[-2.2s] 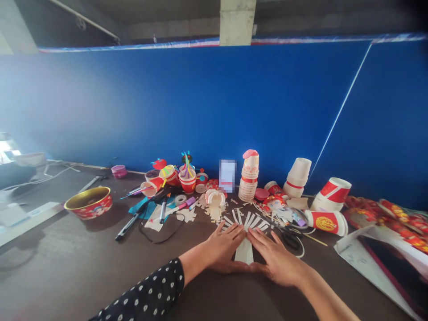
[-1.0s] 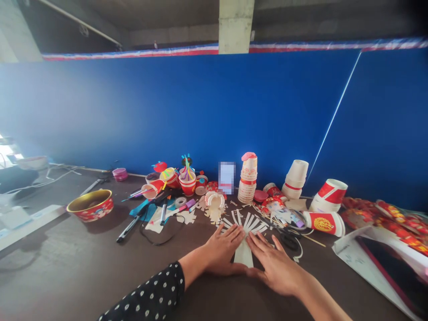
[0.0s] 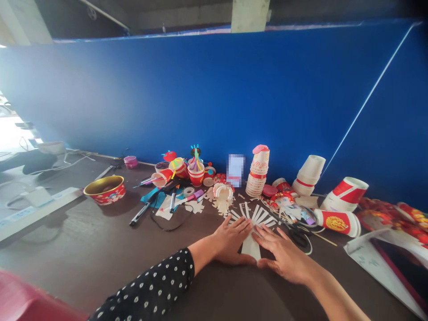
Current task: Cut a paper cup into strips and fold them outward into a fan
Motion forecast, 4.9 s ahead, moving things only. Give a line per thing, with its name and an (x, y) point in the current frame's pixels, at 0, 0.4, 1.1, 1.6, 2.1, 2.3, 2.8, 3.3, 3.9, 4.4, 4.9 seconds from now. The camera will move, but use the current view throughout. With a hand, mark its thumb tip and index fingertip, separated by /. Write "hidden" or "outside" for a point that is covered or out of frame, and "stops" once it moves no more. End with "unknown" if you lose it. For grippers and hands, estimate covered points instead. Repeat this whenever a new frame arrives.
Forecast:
right hand: (258, 263)/(251, 233) (256, 252)/(249, 233) (255, 255)/(249, 233) (254, 258)/(249, 233) (256, 262)/(250, 234) (255, 262)/(250, 235) (264, 278)/(254, 229) (262, 234)/(252, 232) stops

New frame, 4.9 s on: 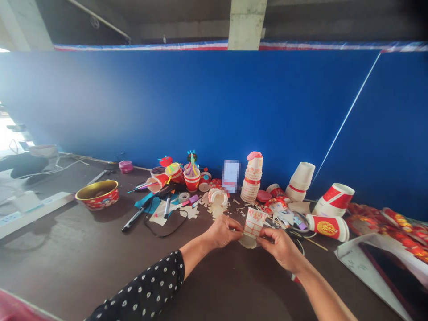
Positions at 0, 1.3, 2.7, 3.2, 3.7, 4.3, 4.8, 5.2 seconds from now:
paper cup cut into strips: (249, 239) (247, 239) (246, 240) (247, 238) (246, 238) (248, 237) (246, 235) (246, 226)
left hand: (243, 236)/(245, 239) (243, 233)/(244, 236) (241, 237)/(240, 237) (242, 233)/(240, 236) (241, 241)/(237, 240) (242, 242)/(238, 240) (240, 239)/(237, 236) (243, 232)/(240, 228)
right hand: (254, 238)/(248, 236) (253, 240)/(251, 242) (252, 241)/(252, 245) (254, 236)/(255, 242) (250, 243)/(248, 242) (254, 240)/(254, 244) (252, 235)/(249, 229) (267, 232)/(249, 227)

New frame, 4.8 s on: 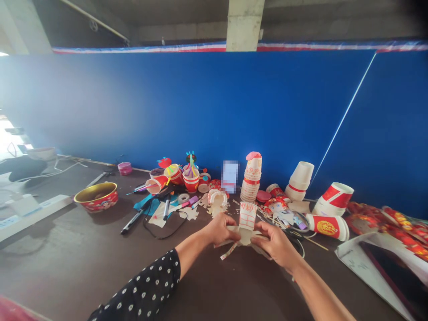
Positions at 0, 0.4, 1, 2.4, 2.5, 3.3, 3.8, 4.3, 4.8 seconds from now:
paper cup cut into strips: (245, 235) (245, 227) (246, 230) (245, 227) (245, 227) (243, 225) (245, 224) stops
left hand: (240, 239)/(236, 236) (242, 232)/(239, 228) (243, 237)/(238, 236) (250, 238)/(248, 229) (251, 239)/(248, 228) (250, 235)/(248, 223) (245, 231)/(244, 228) (246, 232)/(243, 230) (245, 226)/(239, 232)
right hand: (251, 236)/(248, 230) (267, 232)/(249, 228) (251, 238)/(252, 247) (252, 230)/(251, 238) (252, 230)/(251, 238) (249, 229)/(250, 237) (252, 227)/(250, 232) (248, 232)/(246, 233) (248, 232)/(245, 229)

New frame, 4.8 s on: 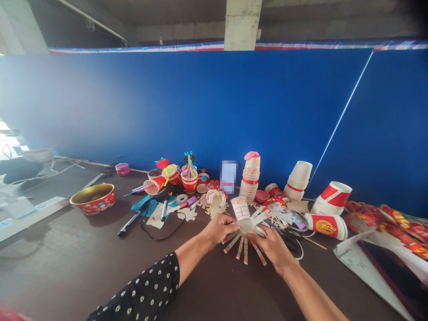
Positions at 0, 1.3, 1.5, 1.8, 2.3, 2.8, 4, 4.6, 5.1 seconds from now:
left hand: (243, 226)/(237, 233) (239, 222)/(240, 224) (240, 218)/(242, 222) (240, 218)/(241, 222) (241, 220)/(242, 224) (246, 228)/(241, 226) (247, 231)/(244, 225) (249, 230)/(244, 226) (247, 227)/(238, 229)
right hand: (247, 232)/(243, 230) (248, 230)/(248, 237) (247, 230)/(247, 237) (251, 226)/(247, 235) (251, 224)/(249, 234) (249, 227)/(246, 228) unknown

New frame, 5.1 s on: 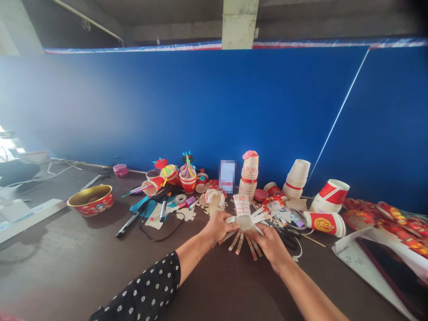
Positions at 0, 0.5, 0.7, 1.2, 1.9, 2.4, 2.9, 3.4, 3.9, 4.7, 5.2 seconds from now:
left hand: (246, 227)/(237, 228) (244, 225)/(238, 226) (244, 227)/(240, 222) (240, 219)/(236, 223) (241, 216)/(239, 221) (242, 219)/(240, 223) (242, 219)/(241, 222) (244, 220)/(244, 224) (245, 222)/(243, 224) stops
right hand: (246, 230)/(246, 234) (246, 228)/(243, 232) (249, 225)/(245, 228) (249, 225)/(247, 231) (249, 224)/(248, 231) (254, 223)/(256, 229) (253, 224)/(252, 229) (254, 223)/(249, 219) (253, 223)/(249, 219) unknown

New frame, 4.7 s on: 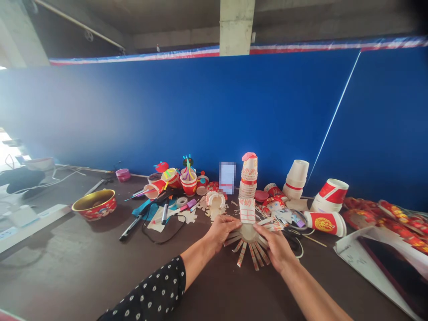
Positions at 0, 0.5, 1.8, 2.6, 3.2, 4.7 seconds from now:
left hand: (245, 222)/(242, 228) (244, 224)/(243, 226) (250, 223)/(245, 224) (251, 224)/(246, 225) (242, 221)/(239, 221) (243, 234)/(241, 233)

